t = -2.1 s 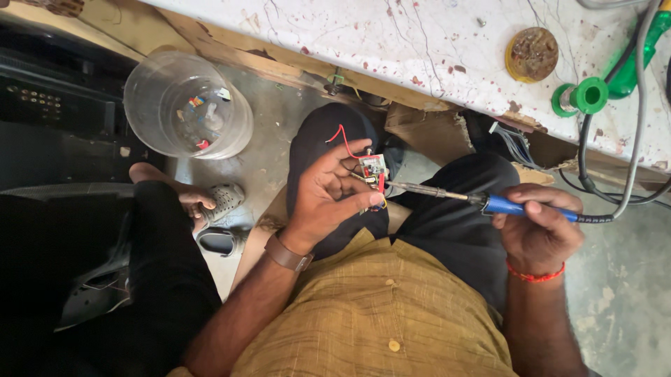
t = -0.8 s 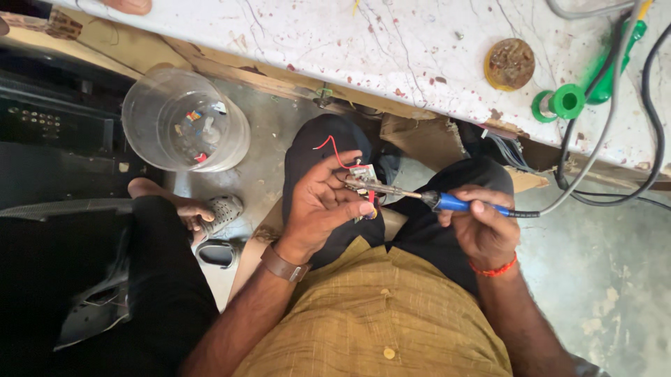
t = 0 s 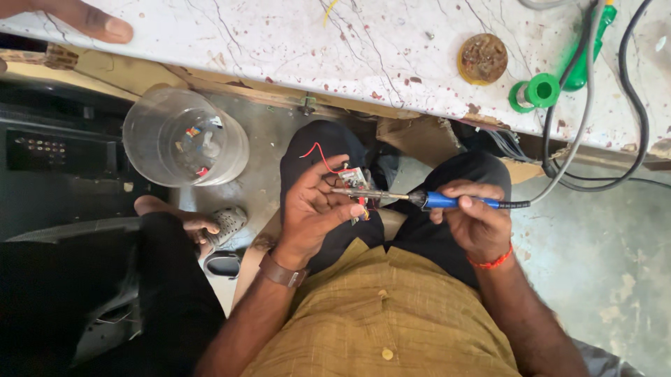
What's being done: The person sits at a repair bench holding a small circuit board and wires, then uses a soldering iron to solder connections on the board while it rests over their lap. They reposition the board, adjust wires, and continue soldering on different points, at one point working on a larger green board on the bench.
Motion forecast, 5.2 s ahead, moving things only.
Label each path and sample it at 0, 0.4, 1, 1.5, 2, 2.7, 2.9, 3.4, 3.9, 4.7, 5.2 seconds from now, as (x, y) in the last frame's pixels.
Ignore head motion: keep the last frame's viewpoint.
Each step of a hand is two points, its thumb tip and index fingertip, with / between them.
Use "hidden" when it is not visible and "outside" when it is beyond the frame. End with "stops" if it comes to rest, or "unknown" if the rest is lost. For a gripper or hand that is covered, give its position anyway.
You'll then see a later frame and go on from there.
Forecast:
blue-handled soldering iron: (428, 199) (429, 198) (430, 201) (428, 205) (428, 205) (428, 201) (428, 199) (428, 198) (430, 198) (438, 199) (473, 208)
left hand: (356, 210)/(346, 159) (357, 210)/(346, 159) (358, 208)/(346, 158) (357, 211)/(345, 161) (360, 210)/(346, 160) (360, 209)/(347, 160) (359, 211)/(347, 162) (360, 210)/(349, 161) (360, 210)/(348, 161) (359, 210)/(347, 159) (345, 187)/(337, 160)
right hand: (470, 203)/(453, 194) (471, 201)/(454, 192) (471, 203)/(454, 196) (470, 206)/(453, 198) (471, 207)/(452, 199) (469, 205)/(451, 196) (468, 203)/(450, 194) (468, 201)/(450, 192) (470, 201)/(452, 193) (479, 203)/(463, 194) (518, 211)/(502, 209)

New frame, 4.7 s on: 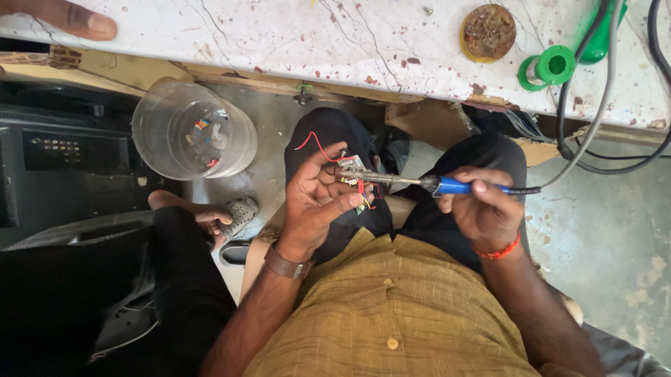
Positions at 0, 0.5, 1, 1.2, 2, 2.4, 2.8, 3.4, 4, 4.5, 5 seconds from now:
blue-handled soldering iron: (439, 184) (477, 193) (442, 193) (442, 192) (442, 195) (439, 195) (439, 194) (470, 201) (449, 196) stops
small circuit board with red and black wires: (351, 170) (344, 171) (352, 184) (353, 184) (358, 186) (357, 186) (358, 185) (351, 183) (353, 189) (353, 190) (358, 192)
left hand: (357, 199)/(343, 147) (342, 176)/(333, 148) (357, 188)/(350, 173) (357, 189)/(351, 176) (362, 190)/(355, 178) (361, 190)/(354, 177) (362, 190)/(354, 177) (358, 190)/(347, 179) (359, 195)/(347, 186) stops
right hand: (483, 187)/(465, 179) (525, 195)/(508, 193) (489, 188)/(472, 186) (489, 187)/(473, 185) (488, 190)/(471, 188) (485, 190)/(470, 185) (486, 190)/(469, 184) (526, 194)/(503, 194) (501, 189)/(482, 190) stops

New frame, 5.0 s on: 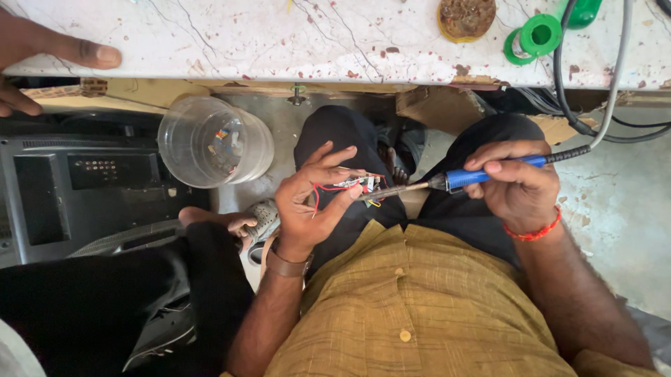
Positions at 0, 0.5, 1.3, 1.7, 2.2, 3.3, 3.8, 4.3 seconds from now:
left hand: (357, 188)/(344, 180) (356, 189)/(342, 181) (361, 192)/(348, 188) stops

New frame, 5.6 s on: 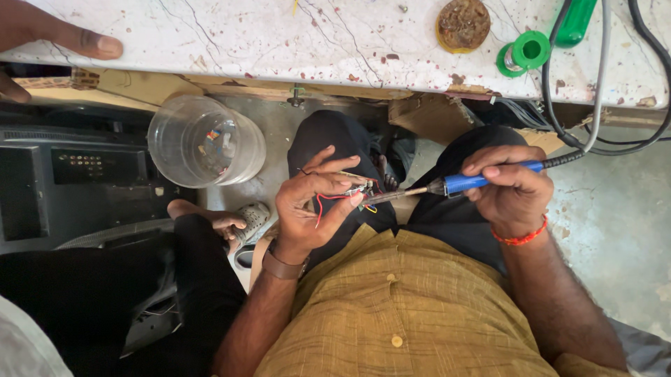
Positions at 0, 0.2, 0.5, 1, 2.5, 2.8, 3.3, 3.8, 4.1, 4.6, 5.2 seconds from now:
blue-handled soldering iron: (447, 185) (446, 184) (445, 184) (449, 185) (447, 186) (442, 187) (436, 189) (433, 188) (428, 188) (480, 179) (448, 186)
right hand: (501, 170)/(481, 175) (500, 169)/(480, 175) (498, 170)/(478, 175) (504, 171)/(488, 180) (502, 171)/(485, 178) (494, 172)/(477, 177) (486, 174)/(468, 177) (484, 176)/(465, 178) (478, 176)/(462, 176) (539, 167)/(517, 173) (504, 171)/(486, 179)

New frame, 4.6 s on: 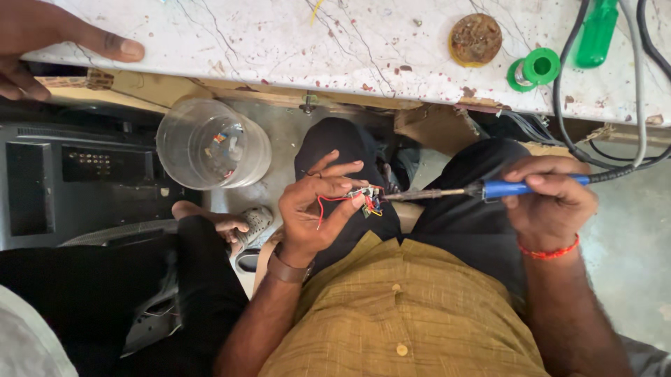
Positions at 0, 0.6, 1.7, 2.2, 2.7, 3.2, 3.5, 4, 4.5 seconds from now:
blue-handled soldering iron: (486, 190) (455, 196) (488, 198) outside hidden hidden hidden hidden hidden
small circuit board with red and black wires: (361, 193) (364, 196) (347, 186) (337, 176) (329, 168) (327, 161) (347, 171) (388, 211) (439, 194)
larger green circuit board: (372, 205) hidden (368, 202) (356, 199) (348, 195) (346, 189) (366, 198) (418, 233) (393, 224)
left hand: (359, 197)/(345, 193) (364, 201)/(350, 198) (345, 188)/(332, 184) (335, 177)/(324, 167) (322, 169)/(312, 155) (315, 162)/(307, 148) (334, 169)/(327, 154) (358, 207)/(364, 191) (401, 238)/(363, 175)
right hand: (546, 180)/(523, 186) (510, 182)/(493, 190) (551, 191)/(525, 197) outside unknown

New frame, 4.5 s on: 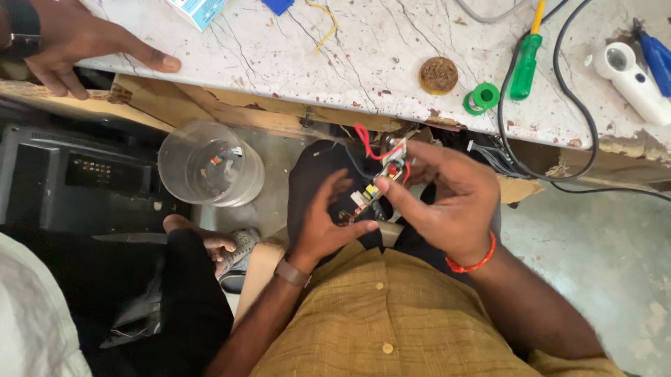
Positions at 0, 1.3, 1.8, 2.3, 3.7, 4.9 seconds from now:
small circuit board with red and black wires: (393, 160) outside outside outside outside outside
larger green circuit board: (364, 200) (319, 56) (325, 55) (380, 63) (397, 38) (402, 32)
left hand: (372, 223)/(343, 170) (307, 66)/(315, 72) (298, 75)/(328, 71) (355, 95)/(385, 106) (417, 82)/(418, 103) outside
right hand: (385, 183)/(403, 146) outside (396, 35)/(400, 27) (437, 11)/outside (426, 66)/(428, 15) (421, 75)/(432, 21)

